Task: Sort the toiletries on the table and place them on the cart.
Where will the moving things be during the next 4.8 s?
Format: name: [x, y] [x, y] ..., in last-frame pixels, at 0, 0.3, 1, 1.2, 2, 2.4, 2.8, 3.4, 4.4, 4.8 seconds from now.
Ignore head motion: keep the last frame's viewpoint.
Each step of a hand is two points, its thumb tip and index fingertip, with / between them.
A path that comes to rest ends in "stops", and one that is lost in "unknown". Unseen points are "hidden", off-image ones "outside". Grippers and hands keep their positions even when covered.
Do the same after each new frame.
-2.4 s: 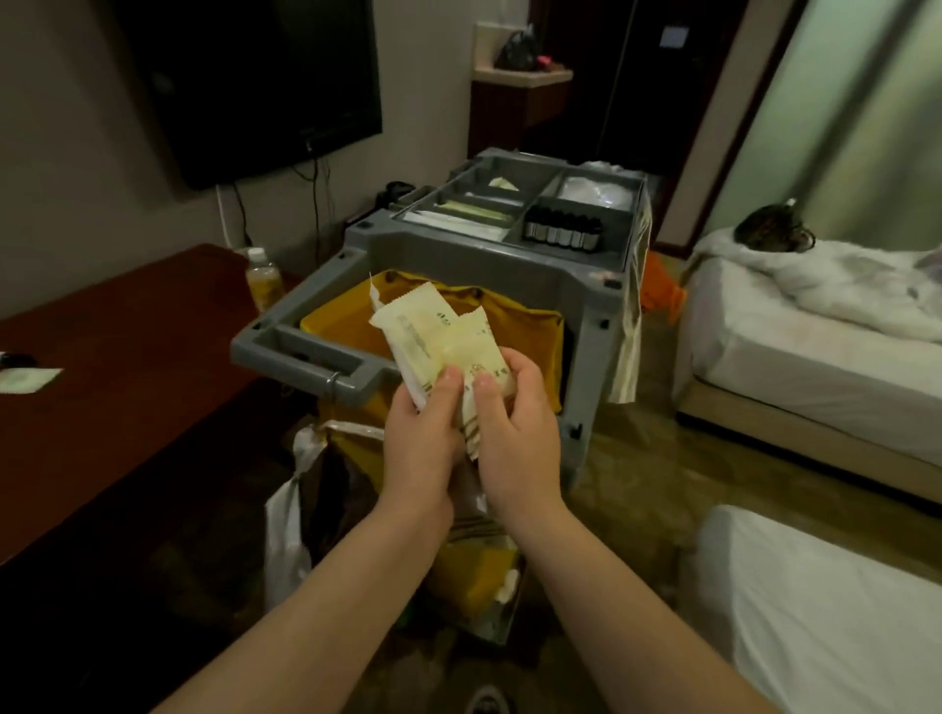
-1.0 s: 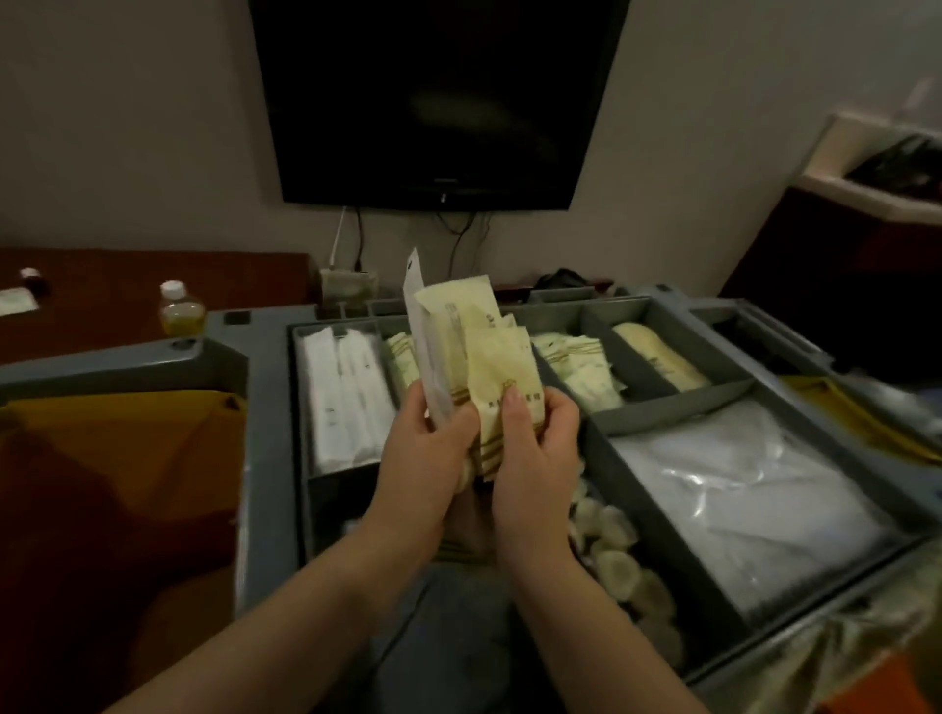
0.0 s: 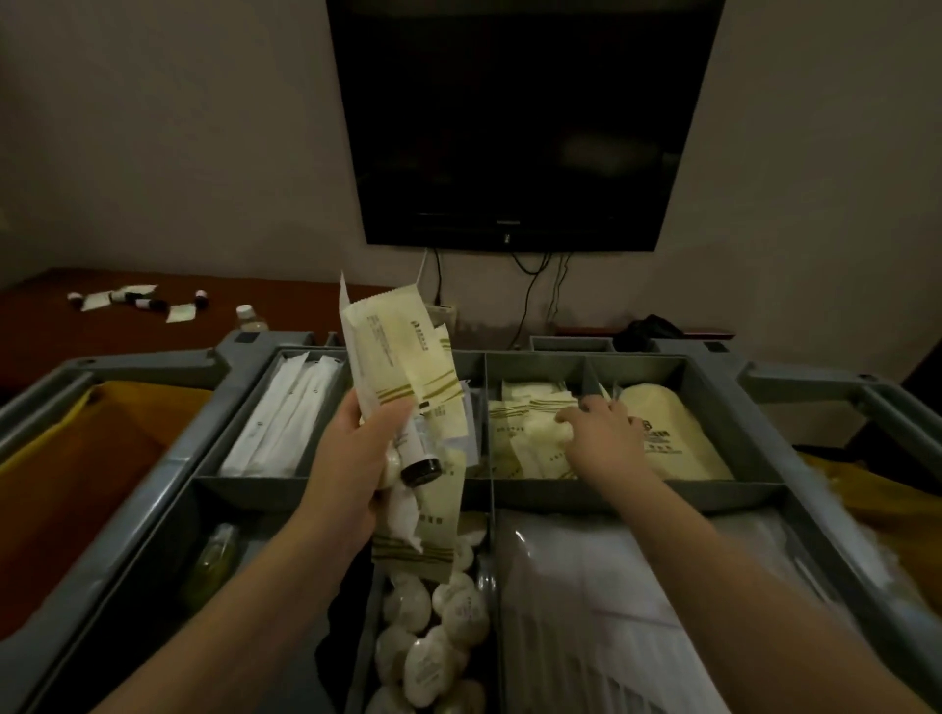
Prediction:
small cream striped sachet: [551, 439] [527, 436] hidden hidden hidden hidden hidden hidden hidden hidden
oblong cream striped sachet: [400, 353] [423, 367] [411, 392] [496, 354] [513, 428] hidden hidden hidden hidden hidden
cream striped sachet: [427, 523] [445, 532] [430, 556] [427, 548] [409, 472] [537, 417] [539, 425] hidden hidden hidden
cream striped sachet: [447, 395] [472, 409] [439, 413] [430, 415] [358, 389] [353, 386] [376, 394] [454, 382] [548, 434] [548, 434]
small dark bottle with white label: [415, 446] [435, 458] [426, 497] [410, 466] [360, 434] [355, 434] [375, 443] [410, 473] [396, 460] [398, 459]
long white packet: [361, 375] [397, 407] [396, 427] [382, 424] [326, 430] [324, 430] [340, 430] [385, 429] [367, 426] [380, 446]
round wrapped soap: [387, 468] [412, 476] [398, 495] [394, 501] [354, 469] [346, 467] [365, 477] [398, 503] [386, 491] [378, 487]
left hand: [406, 394]/[399, 370] [433, 410]/[430, 380] [449, 455]/[437, 408] [431, 445]/[425, 416] [364, 410]/[365, 402] [359, 407]/[356, 392] [383, 420]/[376, 395] [430, 454]/[420, 424] [409, 436]/[399, 412] [400, 432]/[417, 418]
right hand: [571, 437]/[555, 407] [532, 425]/[525, 419] [428, 391]/[427, 384] [504, 356]/[498, 363] [383, 463]/[383, 465] [537, 395]/[559, 377] [531, 437]/[529, 411] [455, 372]/[451, 372] [439, 395]/[427, 392] [371, 452]/[373, 401]

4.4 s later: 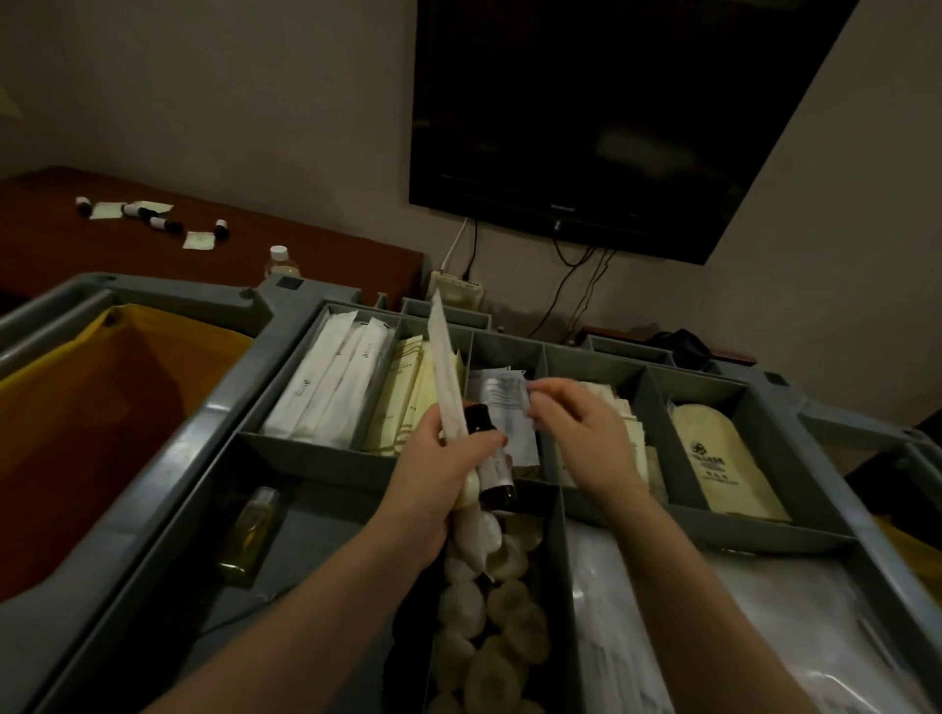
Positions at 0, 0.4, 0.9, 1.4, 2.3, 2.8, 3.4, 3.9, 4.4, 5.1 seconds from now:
small dark bottle with white label: [490, 458] [495, 456] [457, 464] [396, 471] [401, 495] [400, 500] [399, 498] [398, 496] [398, 496] hidden
long white packet: [453, 412] [462, 435] [215, 423] [225, 429] [233, 427] [248, 433] [317, 440] [351, 354] [343, 376] [343, 376]
round wrapped soap: [467, 487] [455, 480] [215, 476] [226, 482] [231, 480] [243, 485] [283, 478] [225, 468] [220, 463] [470, 501]
left hand: [501, 431]/[488, 402] [492, 426]/[502, 411] [251, 415]/[253, 399] [255, 426]/[257, 410] [261, 422]/[265, 406] [273, 430]/[279, 414] [310, 427]/[333, 417] [241, 410]/[246, 418] [214, 407]/[241, 421] [405, 466]/[425, 446]
right hand: [532, 390]/[521, 386] [464, 445]/[465, 386] [452, 450]/[476, 409] [372, 454]/[388, 419] [378, 475]/[390, 446] [382, 478]/[393, 431] [312, 493]/[316, 441] [345, 380]/[344, 352] [344, 403]/[341, 392] [457, 509]/[467, 494]

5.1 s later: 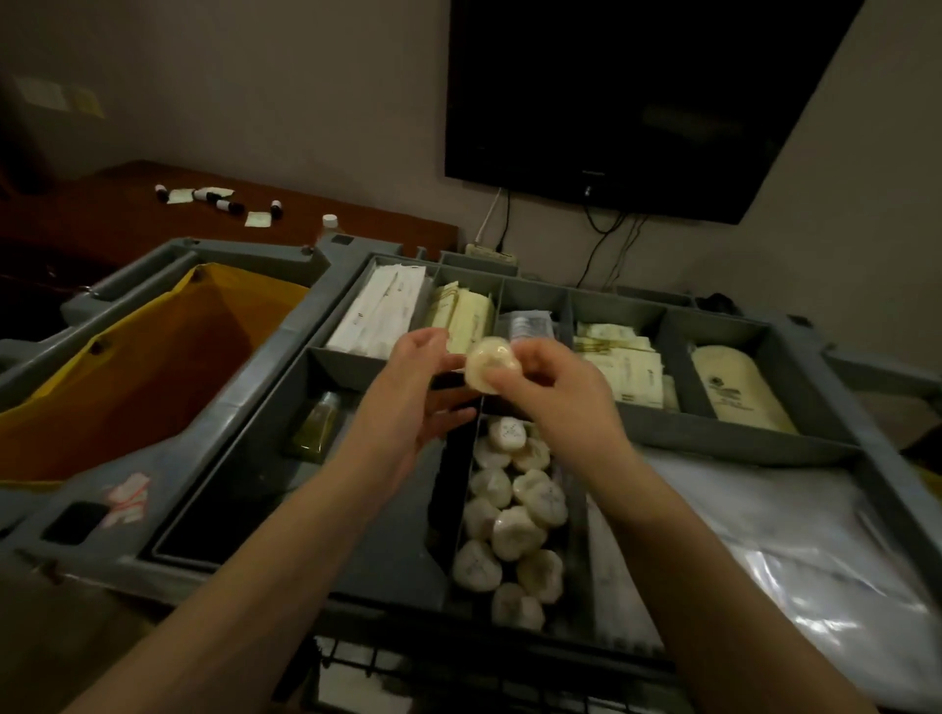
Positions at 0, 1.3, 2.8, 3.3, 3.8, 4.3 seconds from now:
left hand: [441, 335]/[457, 329] outside outside outside outside [163, 192]/[176, 179]
right hand: [482, 371]/[490, 359] outside outside outside [76, 229]/[73, 229] [223, 212]/[243, 211]

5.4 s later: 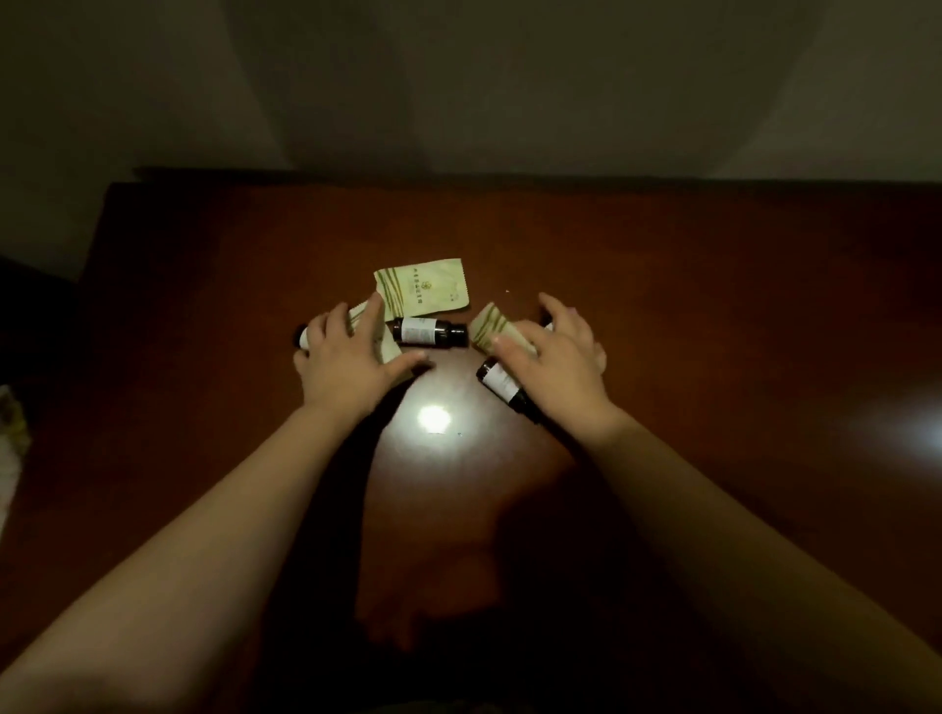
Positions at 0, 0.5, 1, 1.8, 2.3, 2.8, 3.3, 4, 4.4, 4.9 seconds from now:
cream striped sachet: [502, 334] [468, 457] [515, 443] outside hidden hidden hidden hidden hidden hidden
cream striped sachet: [371, 333] [413, 501] [410, 575] outside hidden hidden hidden hidden hidden hidden
small dark bottle with white label: [309, 340] [368, 443] hidden hidden hidden hidden hidden hidden hidden hidden
small dark bottle with white label: [508, 387] [503, 449] [495, 550] hidden hidden hidden hidden hidden hidden hidden
small dark bottle with white label: [549, 322] [498, 429] hidden hidden hidden hidden hidden hidden hidden hidden
left hand: [425, 347]/[373, 290] [428, 464]/[430, 435] [406, 494]/[407, 549] unknown
right hand: [490, 335]/[490, 333] [464, 465]/[468, 439] [464, 480]/[463, 461] outside unknown

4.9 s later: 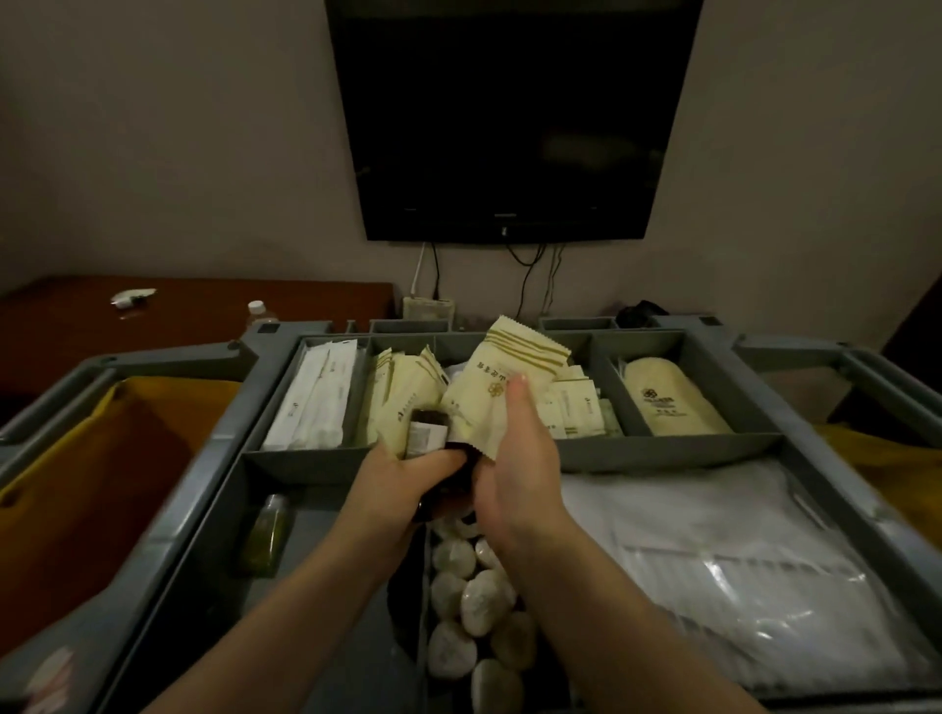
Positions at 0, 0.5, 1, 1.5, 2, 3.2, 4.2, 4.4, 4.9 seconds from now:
cream striped sachet: [502, 383] [562, 400] stops
cream striped sachet: [408, 400] [359, 375] [321, 385] [276, 404] [250, 407] [258, 402] [252, 398] [249, 403] [227, 388]
small dark bottle with white label: [427, 446] [377, 412] [341, 420] [300, 440] [275, 434] [278, 433] [274, 432] [265, 430] [238, 423]
small dark bottle with white label: hidden [408, 394] [361, 394] [323, 401] [359, 484] [370, 488] hidden hidden hidden
left hand: [465, 450]/[471, 424] [410, 411]/[409, 403] [370, 419]/[384, 410] [327, 435]/[336, 432] [304, 427]/[301, 424] [310, 429]/[311, 426] [292, 414]/[319, 416] [267, 403]/[307, 395] [246, 406]/[295, 384]
right hand: [505, 375]/[482, 372] [562, 377]/[597, 355] [366, 413]/[370, 404] [356, 422]/[349, 400] [361, 466]/[365, 438] [358, 491]/[393, 408] [292, 479]/[304, 420] [289, 470]/[308, 421] [305, 473]/[306, 414]

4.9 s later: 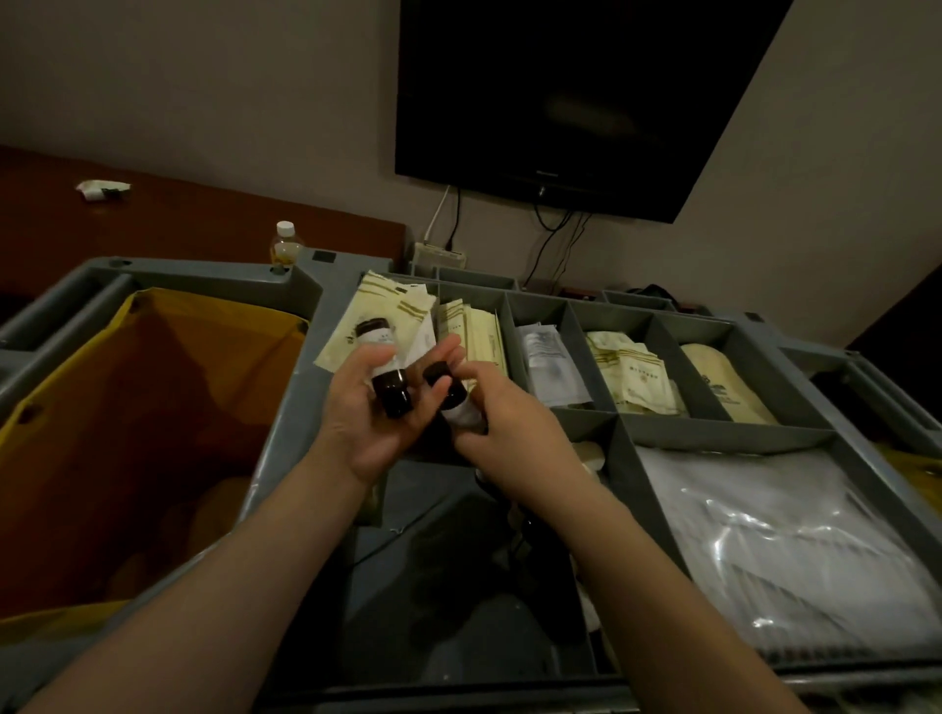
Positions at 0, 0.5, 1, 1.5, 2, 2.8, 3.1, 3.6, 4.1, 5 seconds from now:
cream striped sachet: [374, 324] [355, 327] [379, 327] [376, 326] [447, 339] [407, 344] [389, 343] [397, 346] [516, 410] [700, 398]
small dark bottle with white label: [456, 399] [507, 425] [504, 456] [497, 465] [493, 471] [486, 482] hidden hidden hidden hidden
small dark bottle with white label: [383, 364] [376, 371] [391, 376] [390, 377] [450, 401] [518, 425] [504, 500] [501, 500] [509, 511] hidden
left hand: [404, 347]/[437, 329] [402, 353]/[406, 334] [421, 363]/[422, 342] [419, 363]/[421, 342] [461, 359]/[485, 372] [411, 345]/[427, 349] [401, 345]/[422, 345] [413, 348]/[430, 350] [533, 435]/[537, 404] [599, 576]/[636, 609]
right hand: [449, 425]/[447, 363] [496, 401]/[502, 367] [483, 467]/[496, 420] [480, 480]/[497, 419] [443, 452]/[464, 393] [529, 450]/[533, 418] [496, 495]/[507, 466] [478, 484]/[508, 439] [540, 408]/[528, 396] [725, 436]/[703, 425]

